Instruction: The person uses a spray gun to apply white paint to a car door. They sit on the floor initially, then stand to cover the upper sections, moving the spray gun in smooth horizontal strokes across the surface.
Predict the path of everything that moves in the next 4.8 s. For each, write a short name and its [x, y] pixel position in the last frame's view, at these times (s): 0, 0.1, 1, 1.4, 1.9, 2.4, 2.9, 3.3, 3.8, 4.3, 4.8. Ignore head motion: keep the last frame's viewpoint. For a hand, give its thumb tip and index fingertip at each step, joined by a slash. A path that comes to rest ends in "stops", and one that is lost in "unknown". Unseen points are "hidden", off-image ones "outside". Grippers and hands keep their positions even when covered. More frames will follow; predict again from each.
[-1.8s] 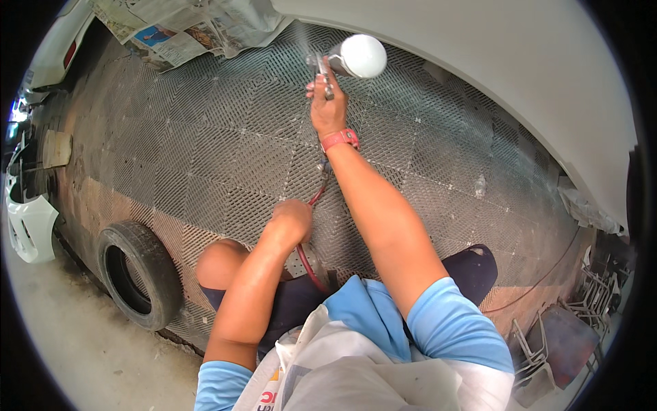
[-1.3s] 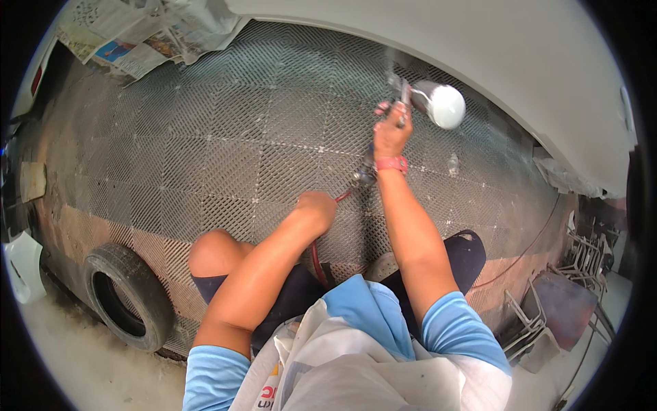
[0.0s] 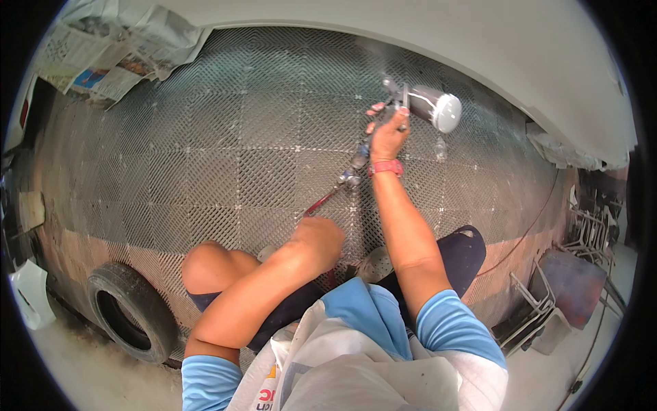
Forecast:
metal spray gun with white-lidded cup: [404, 100] [365, 87] [441, 101] [530, 153] [534, 153] [379, 67] [219, 29] [455, 82] [560, 168] [536, 126] [233, 23]
red air hose: [313, 209] [295, 213] [341, 219] [392, 211] [376, 200] [309, 223] [254, 172] [346, 214] [384, 209] [343, 224] [272, 229]
left hand: [340, 256]/[323, 245] [332, 258]/[315, 248] [313, 249]/[312, 238] [357, 219]/[358, 214] [329, 211]/[334, 196] [284, 236]/[280, 224] [266, 202]/[257, 190] [338, 231]/[332, 211] [344, 218]/[346, 207] [296, 234]/[298, 225] [253, 238]/[251, 234]
right hand: [406, 106]/[382, 105] [366, 94]/[344, 96] [441, 108]/[421, 109] [533, 156]/[513, 151] [539, 156]/[521, 146] [377, 75]/[358, 79] [218, 32]/[210, 46] [463, 92]/[430, 90] [566, 173]/[547, 162] [540, 135]/[514, 120] [212, 46]/[222, 24]

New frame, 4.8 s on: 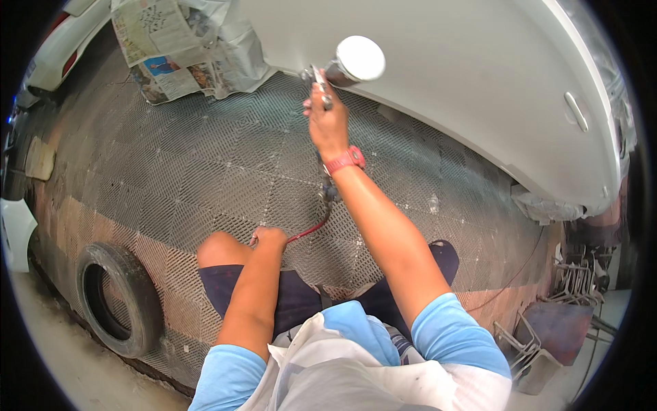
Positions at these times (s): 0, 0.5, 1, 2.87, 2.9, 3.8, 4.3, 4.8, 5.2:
metal spray gun with white-lidded cup: [326, 77] [383, 62] [541, 194] [500, 84] [514, 97] [587, 192] [532, 82] outside [468, 4]
red air hose: [304, 233] [326, 230] [404, 251] [366, 241] [370, 243] [433, 230] [387, 244] [316, 204] [358, 229]
left hand: [273, 251]/[270, 248] [296, 244]/[295, 240] [379, 251]/[379, 246] [337, 254]/[331, 248] [339, 257]/[334, 251] [380, 255]/[382, 247] [345, 252]/[341, 239] [314, 227]/[306, 218] [334, 254]/[330, 238]
right hand: [313, 87]/[315, 74] [378, 66]/[366, 64] [546, 199]/[528, 192] [500, 86]/[476, 83] [519, 104]/[495, 100] [591, 189]/[579, 182] [543, 88]/[514, 85] outside outside/[447, 2]

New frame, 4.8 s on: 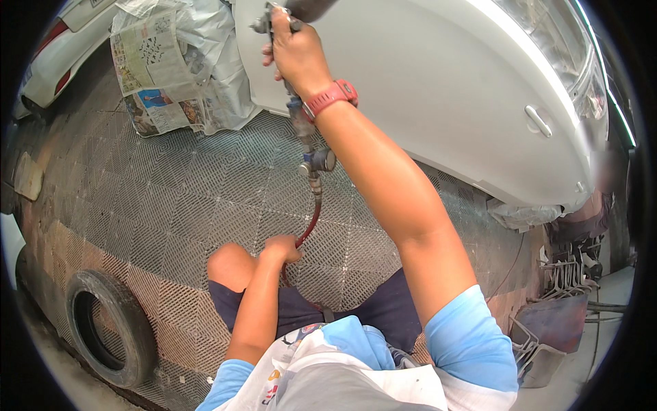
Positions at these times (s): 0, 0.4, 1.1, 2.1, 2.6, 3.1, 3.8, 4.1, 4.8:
metal spray gun with white-lidded cup: [279, 14] [432, 50] [559, 178] [443, 49] outside [545, 100] [587, 169] [572, 123] outside
red air hose: [308, 230] [346, 249] [435, 260] [360, 249] [325, 228] [411, 259] [470, 244] [447, 248] [329, 220]
left hand: [303, 255]/[295, 247] [324, 278]/[319, 264] [393, 280]/[393, 268] [317, 277]/[307, 270] [320, 265]/[313, 254] [357, 283]/[353, 275] [428, 267]/[426, 260] [385, 270]/[383, 262] [317, 281]/[323, 274]
right hand: [276, 10]/[265, 32] [442, 43]/[415, 48] [564, 179]/[550, 177] [454, 45]/[423, 52] outside [554, 99]/[533, 104] [590, 161]/[579, 160] [582, 119]/[565, 114] outside

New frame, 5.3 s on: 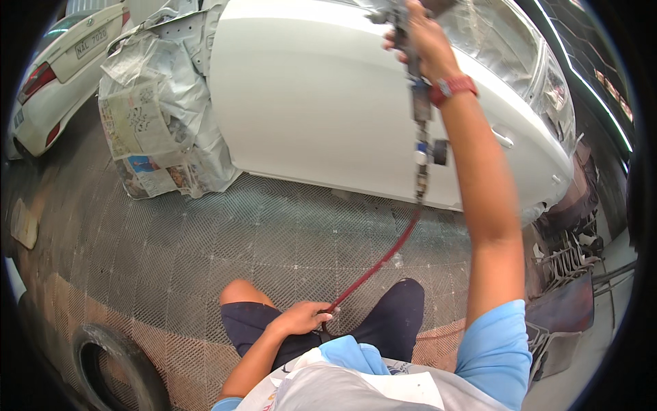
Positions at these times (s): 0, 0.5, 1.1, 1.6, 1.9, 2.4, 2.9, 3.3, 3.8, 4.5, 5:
metal spray gun with white-lidded cup: [402, 18] [544, 117] [560, 117] [420, 22] [307, 8] [442, 38] [557, 123] [540, 179] [469, 213] [473, 201] [489, 179]
red air hose: [370, 273] [460, 274] [470, 252] [403, 259] [331, 242] [397, 255] [477, 261] [465, 284] [442, 304] [443, 264] [410, 257]
left hand: [332, 316]/[336, 309] [403, 301]/[406, 291] [423, 286]/[424, 274] [350, 318]/[354, 303] [321, 318]/[329, 300] [352, 321]/[363, 304] [426, 299]/[429, 283] [410, 305]/[407, 296] [480, 232]/[496, 196] [421, 225]/[412, 199] [330, 289]/[323, 285]
right hand: outside/[392, 20] [551, 110]/[536, 117] [559, 109]/[547, 117] outside outside outside/[422, 0] [563, 113]/[548, 117] [547, 177]/[532, 171] [454, 224]/[457, 211] [473, 214]/[466, 198] [496, 187]/[479, 178]

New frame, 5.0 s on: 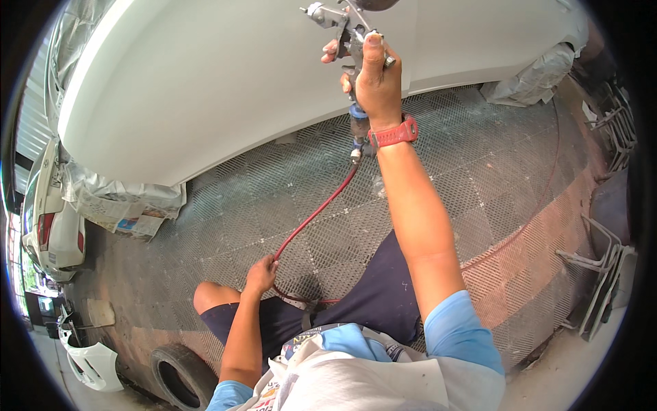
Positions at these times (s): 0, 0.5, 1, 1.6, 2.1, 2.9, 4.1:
metal spray gun with white-lidded cup: [353, 27] [442, 21] [355, 24] [490, 14] [447, 14] outside [468, 91]
red air hose: [310, 218] [324, 205] [321, 221] [350, 197] [368, 224] [358, 228] [341, 250]
left hand: [278, 263]/[274, 259] [291, 254]/[288, 246] [292, 268]/[289, 261] [312, 249]/[309, 239] [314, 263]/[313, 254] [308, 262]/[306, 253] [289, 259]/[291, 255]
right hand: [373, 31]/[339, 39] [459, 38]/[419, 30] [371, 25]/[341, 38] [507, 24]/[471, 16] [474, 21]/[429, 14] outside [486, 96]/[455, 90]

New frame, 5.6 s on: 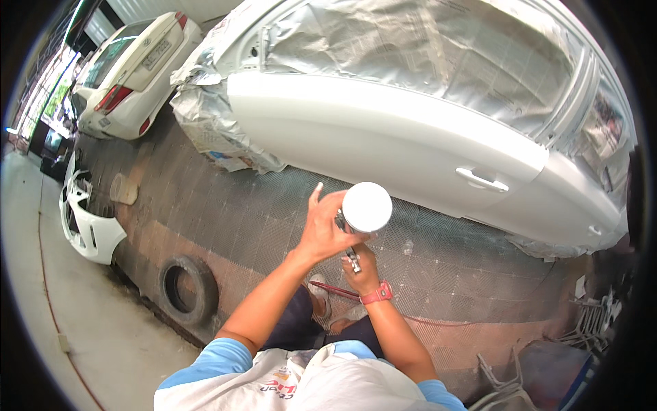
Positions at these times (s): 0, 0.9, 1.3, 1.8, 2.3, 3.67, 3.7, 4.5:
metal spray gun with white-lidded cup: [352, 222] [232, 94] [253, 61] [207, 55] [187, 87] [172, 12] [173, 11] outside
red air hose: [334, 290] [227, 194] [223, 148] [213, 193] [161, 191] [141, 137] [140, 136] [140, 123]
left hand: [368, 237]/[356, 195] [198, 265]/[195, 264] [191, 263]/[190, 265] [257, 238]/[264, 242] [182, 214]/[182, 216] [166, 172]/[174, 176] [163, 171]/[172, 176] [150, 143]/[156, 148]
right hand: [340, 257]/[343, 237] [225, 100]/[232, 92] [239, 76]/[252, 58] [195, 63]/[211, 52] [180, 90]/[185, 99] [169, 15]/[184, 17] [170, 12]/[184, 15] [218, 3]/[219, 15]

